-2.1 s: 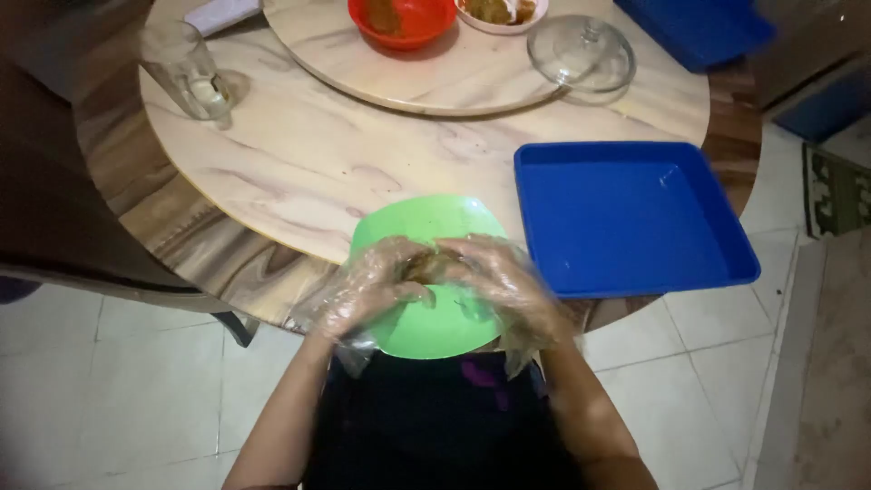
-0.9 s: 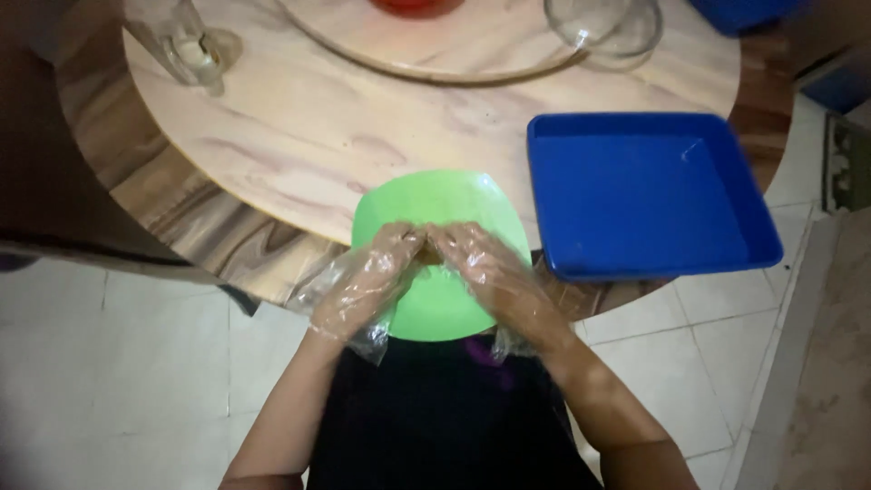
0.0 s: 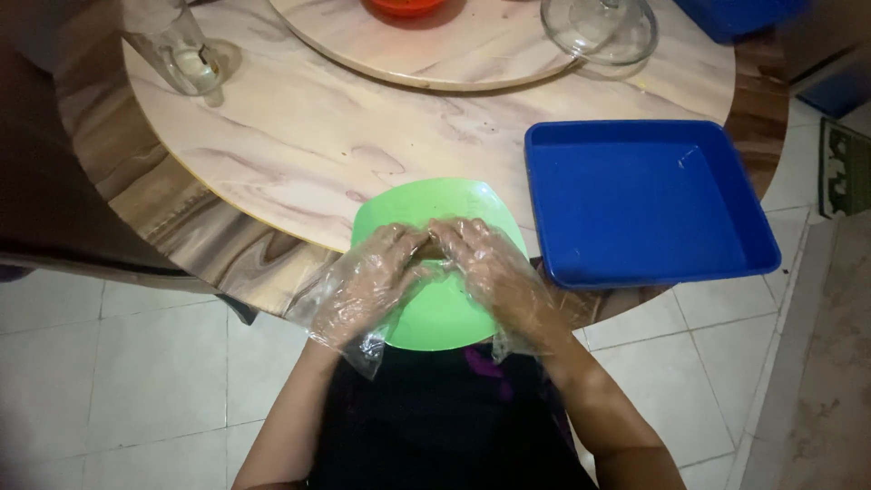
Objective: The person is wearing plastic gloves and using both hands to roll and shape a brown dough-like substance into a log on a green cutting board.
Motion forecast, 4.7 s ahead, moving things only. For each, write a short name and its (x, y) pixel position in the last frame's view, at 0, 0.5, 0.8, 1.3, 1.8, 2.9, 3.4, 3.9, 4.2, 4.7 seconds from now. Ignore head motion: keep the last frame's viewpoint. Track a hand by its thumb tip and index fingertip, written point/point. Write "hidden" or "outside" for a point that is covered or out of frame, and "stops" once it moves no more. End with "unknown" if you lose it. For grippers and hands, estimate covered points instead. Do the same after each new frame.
brown dough: (430, 249) (437, 253) (436, 252) (443, 252) (444, 257) (461, 256) (463, 254) (446, 257) (445, 256) (450, 250)
left hand: (430, 270)/(429, 243) (433, 264)/(431, 253) (429, 268)/(427, 248) (445, 261)/(431, 266) (434, 279)/(438, 250) (451, 281)/(450, 259) (455, 260)/(458, 271) (407, 271)/(429, 259) (405, 257)/(418, 260) (429, 268)/(433, 250)
right hand: (454, 271)/(429, 234) (451, 266)/(449, 245) (449, 268)/(445, 250) (456, 250)/(450, 235) (457, 269)/(441, 234) (494, 275)/(471, 260) (486, 275)/(467, 248) (478, 268)/(461, 264) (470, 270)/(463, 263) (482, 251)/(471, 253)

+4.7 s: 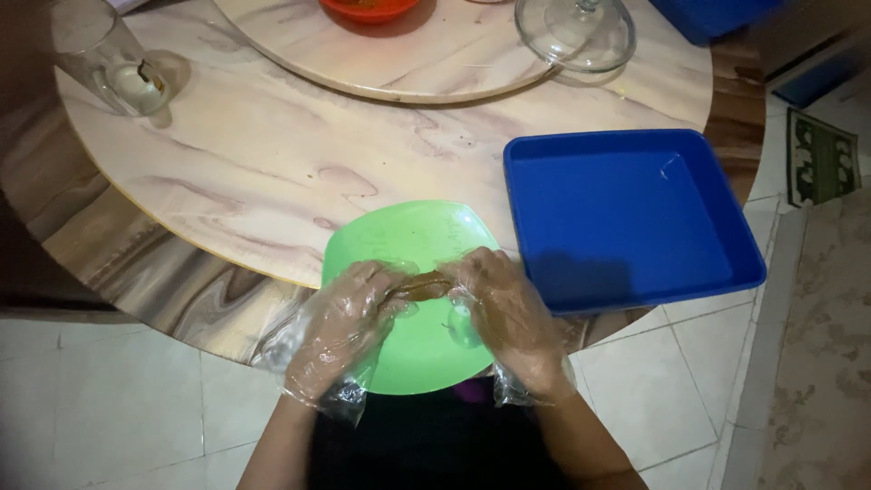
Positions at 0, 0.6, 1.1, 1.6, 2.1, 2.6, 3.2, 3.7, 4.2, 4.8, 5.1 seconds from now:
brown dough: (425, 286) (429, 284) (429, 283) (429, 285) (428, 285) (406, 288) (417, 292) (423, 298) (430, 286) (434, 277) (438, 273)
left hand: (403, 307)/(406, 287) (405, 307)/(409, 280) (404, 297)/(410, 275) (407, 299)/(411, 276) (406, 300)/(409, 278) (400, 303)/(407, 283) (399, 287)/(403, 273) (427, 321)/(421, 292) (413, 264)/(403, 271) (434, 292)/(433, 273) (434, 281)/(435, 280)
right hand: (460, 287)/(447, 290) (452, 283)/(450, 278) (450, 290)/(449, 277) (461, 291)/(448, 275) (469, 296)/(457, 279) (411, 306)/(418, 284) (420, 310)/(424, 284) (448, 308)/(432, 280) (446, 299)/(438, 275) (466, 294)/(431, 265) (460, 285)/(439, 280)

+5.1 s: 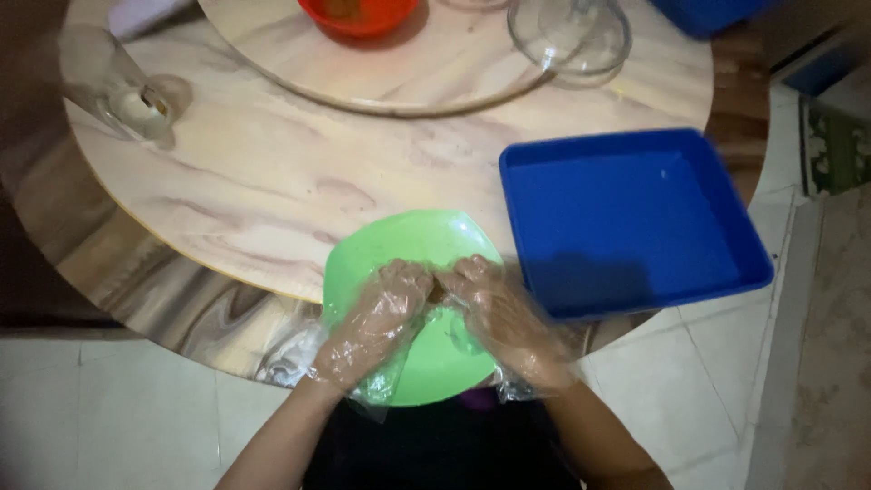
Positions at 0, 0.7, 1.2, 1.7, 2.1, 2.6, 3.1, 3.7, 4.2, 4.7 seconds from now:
brown dough: (435, 290) (427, 302) (432, 294) (426, 299) (435, 299) (437, 298) (419, 301) (420, 303) (424, 305) (412, 298)
left hand: (432, 298)/(434, 296) (421, 308)/(421, 306) (414, 314)/(418, 301) (375, 322)/(386, 309) (422, 317)/(423, 316) (428, 306)/(424, 294) (419, 296)/(420, 301) (400, 313)/(402, 309) (391, 335)/(394, 304) (415, 306)/(399, 303)
right hand: (457, 301)/(436, 297) (450, 320)/(428, 304) (452, 325)/(442, 328) (469, 313)/(463, 307) (481, 329)/(460, 293) (456, 325)/(444, 328) (435, 310)/(434, 317) (446, 317)/(439, 324) (438, 323)/(441, 305) (440, 335)/(432, 289)

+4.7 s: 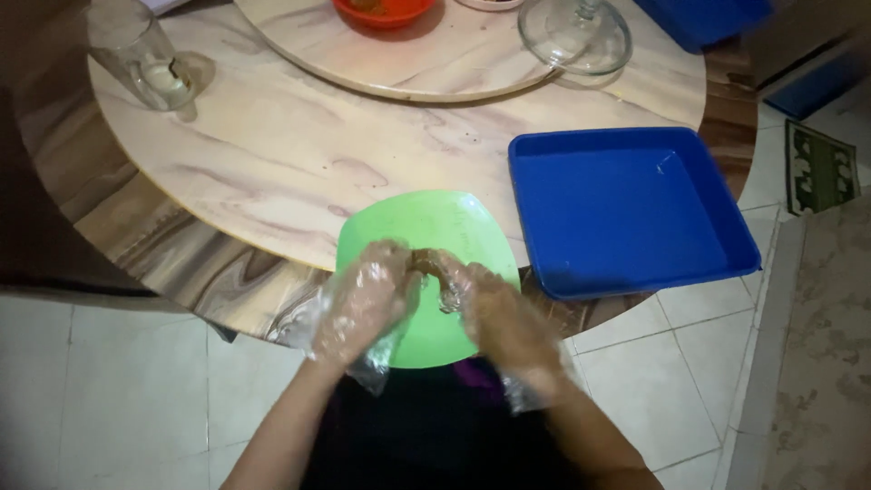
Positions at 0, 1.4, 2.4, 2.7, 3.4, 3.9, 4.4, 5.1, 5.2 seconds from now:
left hand: (425, 270)/(410, 268) (428, 282)/(425, 268) (417, 282)/(414, 264) (424, 262)/(421, 255) (419, 256)/(419, 246) stops
right hand: (450, 295)/(444, 252) (448, 267)/(432, 258) (440, 268)/(430, 248) (414, 287)/(420, 264) (427, 258)/(430, 244) (451, 286)/(450, 271) (447, 267)/(440, 256) stops

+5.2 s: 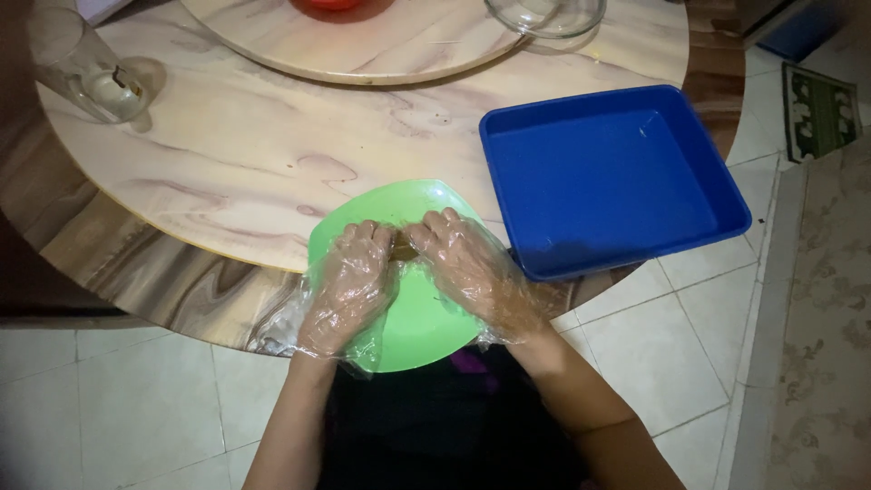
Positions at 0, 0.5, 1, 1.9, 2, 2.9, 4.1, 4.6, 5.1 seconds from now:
left hand: (394, 257)/(392, 241) (395, 261)/(393, 241) (395, 269)/(393, 245) (396, 261)/(394, 251) (398, 262)/(393, 253) (386, 265)/(386, 264) (417, 287)/(406, 230) (397, 262)/(403, 251) (386, 268)/(394, 255)
right hand: (427, 256)/(415, 245) (428, 254)/(419, 246) (424, 260)/(419, 253) (417, 271)/(399, 243) (412, 265)/(401, 236) (412, 269)/(405, 253) (418, 281)/(405, 228) (410, 268)/(406, 236) (417, 240)/(404, 230)

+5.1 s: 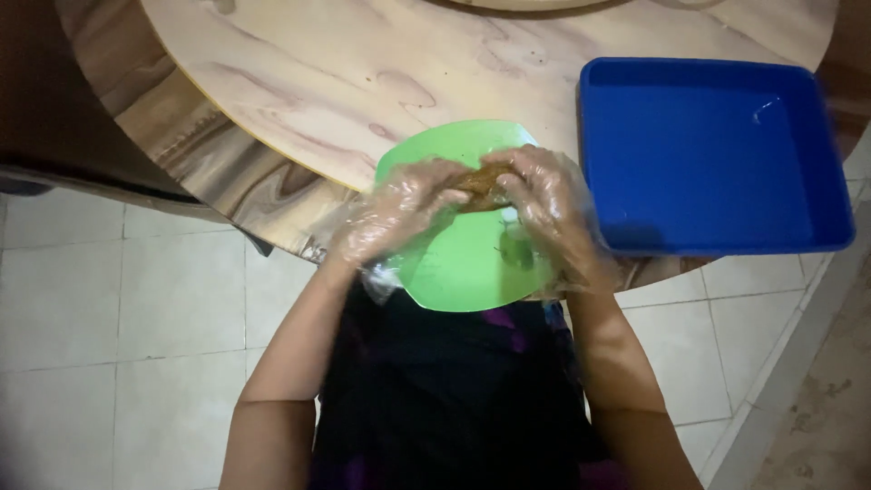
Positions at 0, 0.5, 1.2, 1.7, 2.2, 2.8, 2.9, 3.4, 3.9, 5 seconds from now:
left hand: (461, 197)/(471, 186) (486, 225)/(473, 188) (440, 194)/(453, 187) (479, 205)/(478, 190) (485, 201)/(479, 198) (435, 209)/(434, 193) (438, 210)/(437, 198) (455, 214)/(459, 196) (452, 217)/(456, 199) (471, 228)/(479, 207)
right hand: (497, 175)/(485, 162) (489, 218)/(481, 181) (505, 227)/(514, 168) (496, 197)/(492, 168) (494, 194)/(491, 186) (517, 197)/(516, 185) (514, 196)/(512, 183) (513, 217)/(471, 191) (490, 213)/(476, 195) (513, 213)/(489, 192)

